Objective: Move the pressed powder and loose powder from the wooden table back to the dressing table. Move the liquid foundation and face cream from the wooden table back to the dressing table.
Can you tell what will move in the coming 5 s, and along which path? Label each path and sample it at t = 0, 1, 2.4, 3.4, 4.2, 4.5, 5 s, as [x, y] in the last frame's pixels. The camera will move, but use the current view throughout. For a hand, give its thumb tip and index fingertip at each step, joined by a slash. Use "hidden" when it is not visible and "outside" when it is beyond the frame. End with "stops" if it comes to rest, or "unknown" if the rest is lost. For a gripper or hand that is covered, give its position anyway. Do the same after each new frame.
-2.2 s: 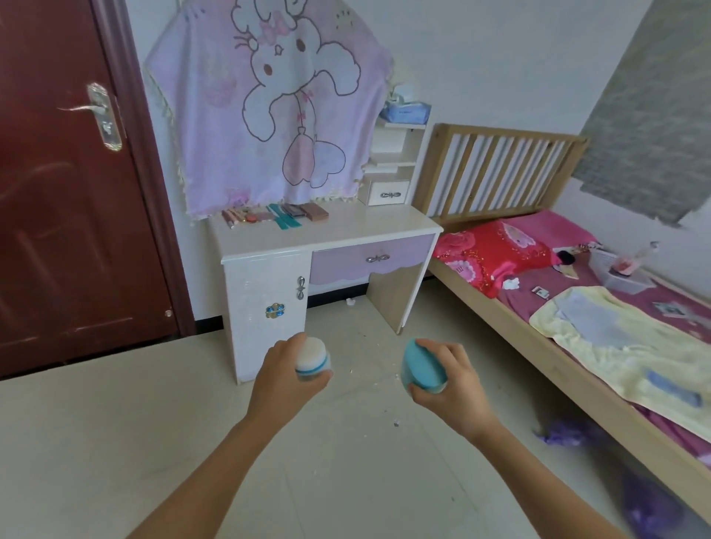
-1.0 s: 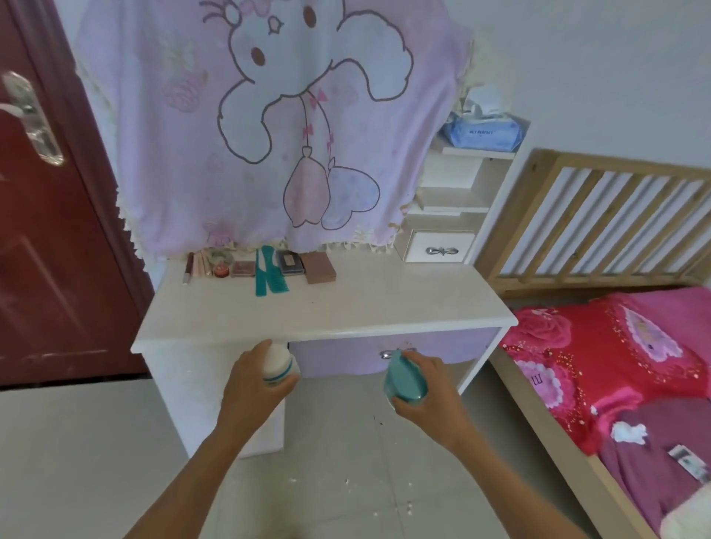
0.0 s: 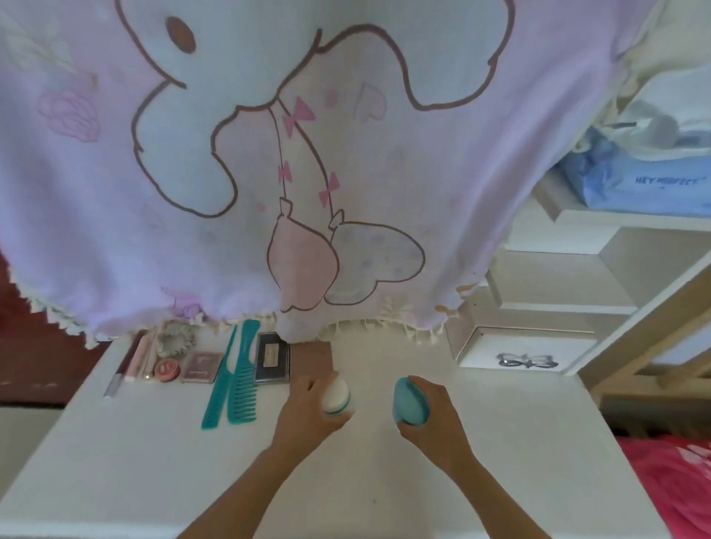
small white-lidded powder jar: [336, 396] [357, 318] [344, 421] hidden hidden hidden hidden
teal powder container: [410, 402] [388, 329] [379, 414] hidden hidden hidden hidden
left hand: [353, 409]/[336, 371] [351, 344]/[338, 314] outside unknown
right hand: [396, 424]/[408, 376] [377, 357]/[382, 324] outside unknown

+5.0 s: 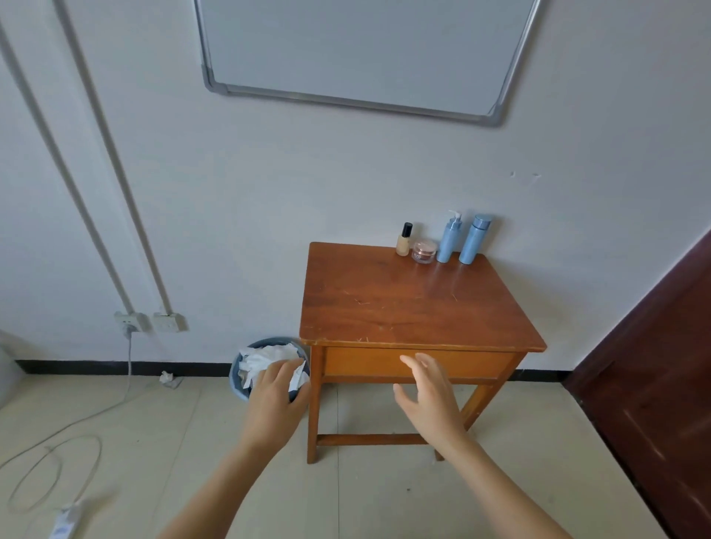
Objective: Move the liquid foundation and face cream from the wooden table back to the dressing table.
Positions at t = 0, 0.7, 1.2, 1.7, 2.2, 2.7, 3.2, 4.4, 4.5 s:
foundation bottle with black cap: [404, 239] [404, 239] [404, 239] [404, 239] [404, 239] [403, 241] [360, 243] [489, 370] [520, 433]
pink face cream jar: [423, 252] [423, 252] [423, 252] [421, 249] [417, 254] [430, 254] [410, 241] [525, 500] outside
left hand: [305, 380]/[301, 357] [347, 271]/[345, 262] [386, 272]/[381, 266] [378, 274]/[370, 268] [400, 248]/[388, 238] [411, 248]/[399, 243] [371, 255]/[355, 245] [477, 398]/[495, 375] [499, 464]/[523, 439]
right hand: [393, 382]/[399, 353] [407, 287]/[414, 273] [432, 276]/[434, 267] [413, 252]/[416, 244] [411, 257]/[413, 243] [424, 256]/[425, 241] [404, 247]/[404, 231] [490, 473]/[538, 470] outside

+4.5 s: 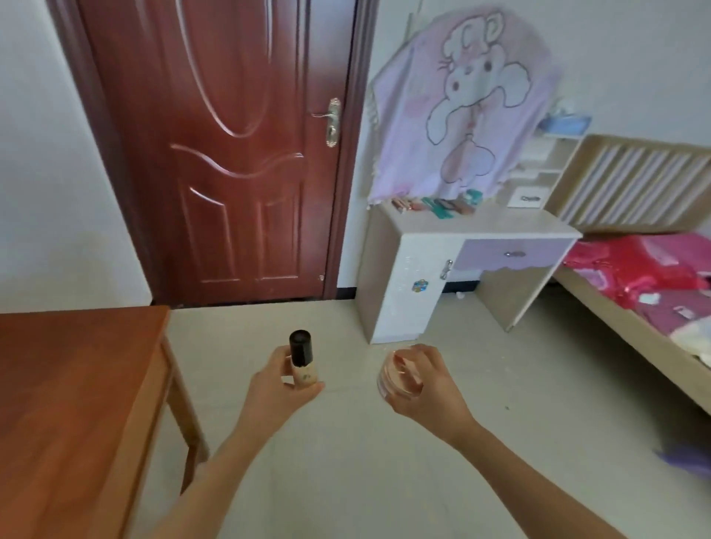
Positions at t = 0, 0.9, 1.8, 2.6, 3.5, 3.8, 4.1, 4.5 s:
foundation bottle with black cap: [302, 359] [506, 298] [532, 221] [500, 203] [483, 195] [477, 197] stops
pink face cream jar: [399, 376] [591, 328] [592, 241] [543, 209] [513, 200] [507, 199] [501, 199] [489, 197]
left hand: [321, 385]/[304, 359] [512, 323]/[505, 300] [538, 236]/[528, 223] [504, 214]/[495, 206] [482, 201]/[477, 200] [477, 205]/[470, 202] [474, 205]/[462, 201] [470, 213]/[457, 206]
right hand: [386, 392]/[391, 357] [579, 335]/[585, 312] [583, 246]/[589, 233] [538, 215]/[538, 203] [510, 208]/[506, 201] [504, 209]/[498, 201] [496, 209]/[490, 201] [483, 208]/[478, 201]

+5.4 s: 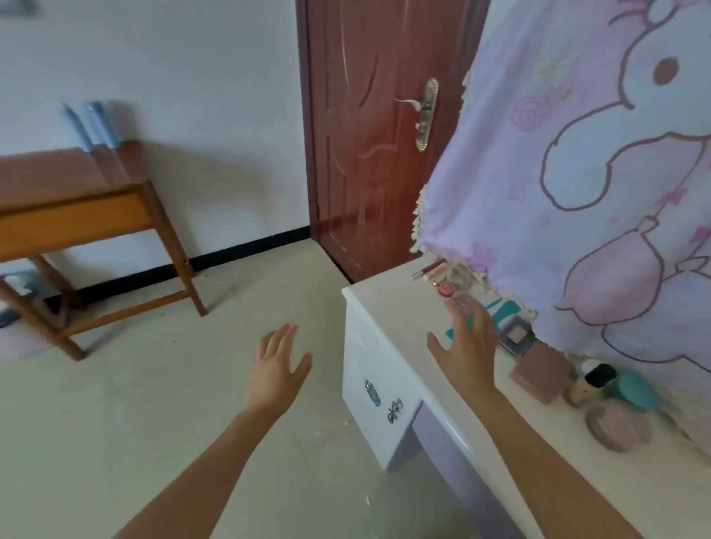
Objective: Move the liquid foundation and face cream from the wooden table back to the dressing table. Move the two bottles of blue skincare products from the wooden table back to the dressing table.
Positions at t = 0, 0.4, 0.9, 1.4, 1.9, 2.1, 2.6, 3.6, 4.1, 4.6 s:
blue pump bottle: [78, 129] [78, 129] [78, 129] [78, 129] [78, 129] [78, 129] [78, 129] [78, 129] [78, 127] [54, 127]
left hand: [307, 351]/[292, 323] outside outside outside outside outside outside [58, 132]/[55, 127] [86, 128]/[77, 127] [64, 131]/[51, 125]
right hand: [430, 335]/[447, 306] [170, 352]/[177, 313] outside outside outside outside [37, 139]/[45, 124] [88, 125]/[93, 116] [105, 128]/[109, 121] [90, 118]/[99, 104]

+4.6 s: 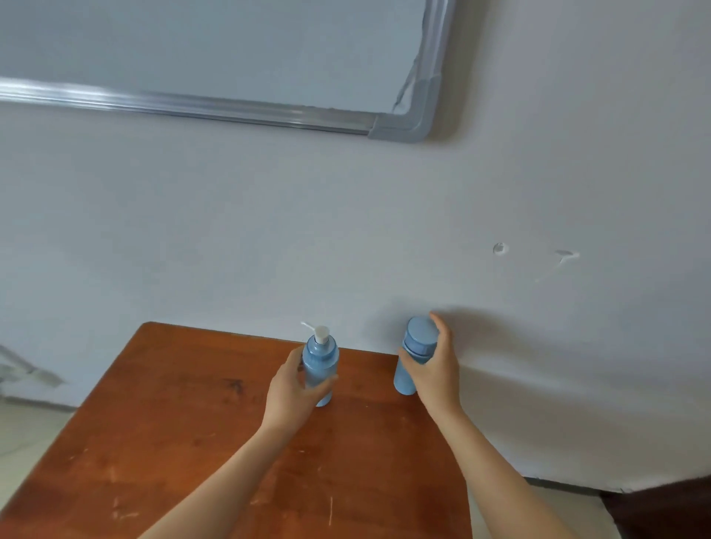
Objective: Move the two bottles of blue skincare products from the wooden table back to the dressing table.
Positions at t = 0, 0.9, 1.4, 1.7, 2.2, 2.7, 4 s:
blue pump bottle: [320, 366] outside hidden hidden hidden hidden hidden
blue bottle with round cap: [416, 355] outside hidden hidden hidden hidden hidden
left hand: [335, 376]/[318, 356] outside unknown
right hand: [397, 349]/[426, 313] outside unknown

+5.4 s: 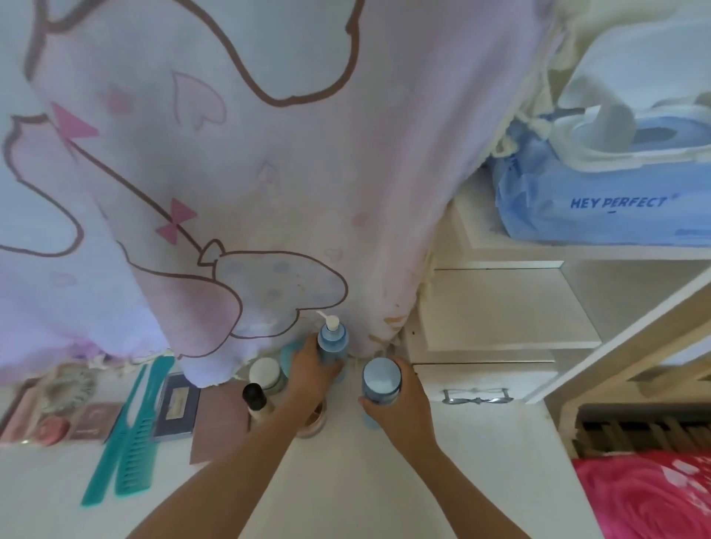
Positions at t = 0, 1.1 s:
blue pump bottle: [332, 345] [325, 361]
blue bottle with round cap: [380, 389] [364, 361]
left hand: [341, 360]/[327, 339] [231, 387]/[222, 350]
right hand: [356, 401]/[383, 361] [341, 405]/[362, 357]

